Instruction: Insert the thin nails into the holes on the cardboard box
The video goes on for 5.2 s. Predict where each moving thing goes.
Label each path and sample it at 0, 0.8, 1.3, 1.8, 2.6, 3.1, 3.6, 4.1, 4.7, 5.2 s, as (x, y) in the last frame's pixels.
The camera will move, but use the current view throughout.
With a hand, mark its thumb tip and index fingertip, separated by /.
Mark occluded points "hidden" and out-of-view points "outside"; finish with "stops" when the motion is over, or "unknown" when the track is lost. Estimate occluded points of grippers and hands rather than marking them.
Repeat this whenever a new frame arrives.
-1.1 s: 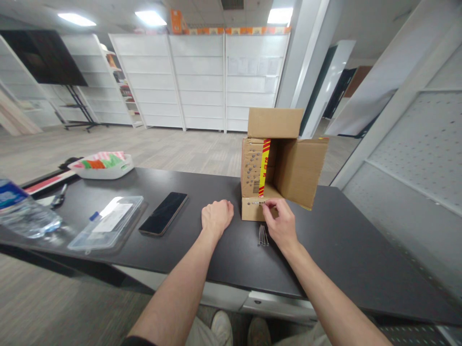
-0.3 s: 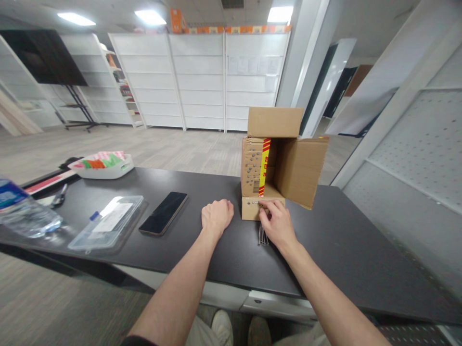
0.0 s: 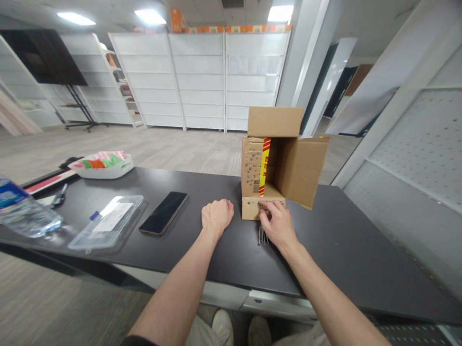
thin metal nail: hidden hidden hidden hidden (251, 236) (255, 222) (269, 208) (273, 201) (269, 202) (269, 202)
right hand: (264, 211)/(258, 204) (265, 214)/(259, 204) (263, 224)/(254, 210) (261, 225)/(252, 212) (258, 231)/(253, 235) (257, 223)/(257, 223) (267, 210)/(270, 211) (271, 206)/(274, 198) (273, 205)/(274, 203) (274, 206)/(273, 203)

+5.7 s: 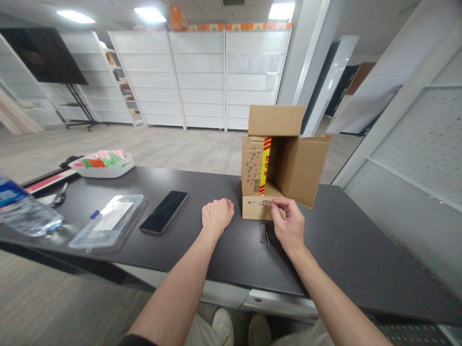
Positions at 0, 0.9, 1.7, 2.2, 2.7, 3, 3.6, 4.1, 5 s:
thin metal nail: (269, 202) (268, 202) (264, 203) (262, 202) (260, 203) (259, 202) (259, 203) hidden hidden
right hand: (274, 206)/(273, 205) (273, 206)/(273, 206) (268, 208)/(266, 209) (267, 206)/(261, 204) (264, 208)/(259, 206) (263, 209)/(258, 205) (264, 210)/(259, 205) (265, 221)/(257, 218) (262, 227)/(256, 226)

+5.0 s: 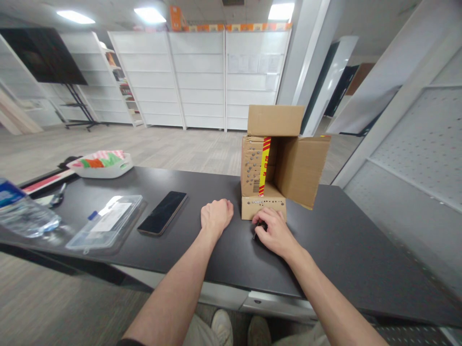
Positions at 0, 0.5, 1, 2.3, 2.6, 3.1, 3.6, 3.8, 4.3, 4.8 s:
thin metal nail: hidden (251, 233) (256, 223) (271, 201) (268, 201) (266, 201) (263, 201) stops
right hand: (261, 227)/(255, 226) (258, 232)/(253, 235) (259, 225)/(256, 225) (273, 203)/(276, 201) (273, 202)/(276, 201) (271, 203)/(271, 202) (269, 204)/(263, 203) (268, 205)/(263, 203) (268, 209)/(262, 203) (268, 214)/(262, 202)

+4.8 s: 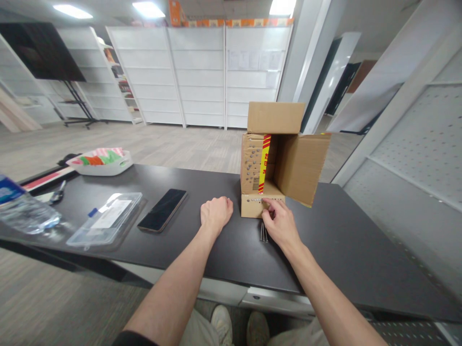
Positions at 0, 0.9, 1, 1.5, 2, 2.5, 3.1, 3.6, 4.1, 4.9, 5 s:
thin metal nail: hidden hidden hidden hidden (251, 235) (256, 218) (273, 201) (272, 198) (269, 197) stops
right hand: (267, 211)/(262, 200) (265, 223)/(255, 208) (265, 224)/(255, 209) (261, 228)/(255, 230) (260, 229)/(254, 233) (260, 218)/(259, 219) (271, 204)/(275, 202) (273, 200)/(277, 196) (273, 199)/(272, 198) (270, 200)/(265, 199) (269, 201)/(265, 200)

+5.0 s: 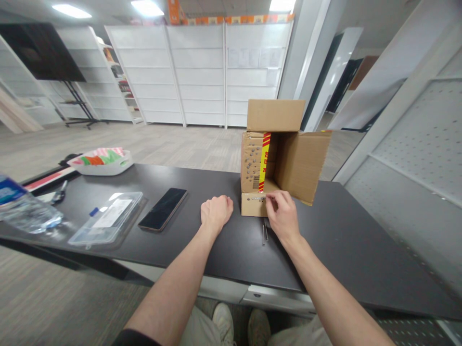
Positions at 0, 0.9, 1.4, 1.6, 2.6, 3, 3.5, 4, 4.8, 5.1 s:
thin metal nail: (263, 235) (263, 235) (263, 235) (261, 237) (249, 224) (264, 207) (274, 200) (272, 197) stops
right hand: (270, 199)/(265, 198) (270, 219)/(261, 215) (264, 223)/(257, 223) (262, 225)/(256, 228) (258, 222)/(255, 223) (262, 211)/(264, 212) (272, 202)/(271, 202) (275, 199)/(274, 199) (273, 199)/(272, 198) (272, 199)/(270, 199)

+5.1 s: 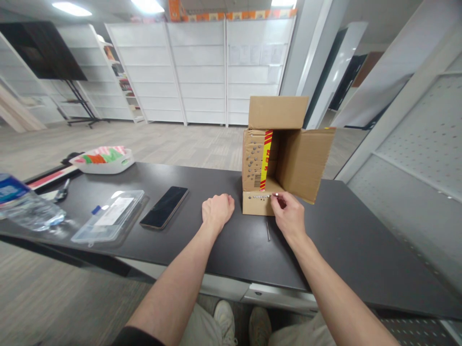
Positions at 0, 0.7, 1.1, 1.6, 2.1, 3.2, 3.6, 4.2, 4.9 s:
thin metal nail: (268, 231) (268, 231) (268, 231) (268, 231) (268, 231) (268, 231) (268, 231) (261, 229) (254, 227)
right hand: (274, 197)/(272, 198) (273, 198)/(272, 196) (274, 197)/(270, 196) (276, 198)/(274, 197) (276, 203)/(272, 200) (276, 203)/(271, 200) (270, 212)/(266, 213) (261, 224)/(258, 229) (258, 228)/(257, 231)

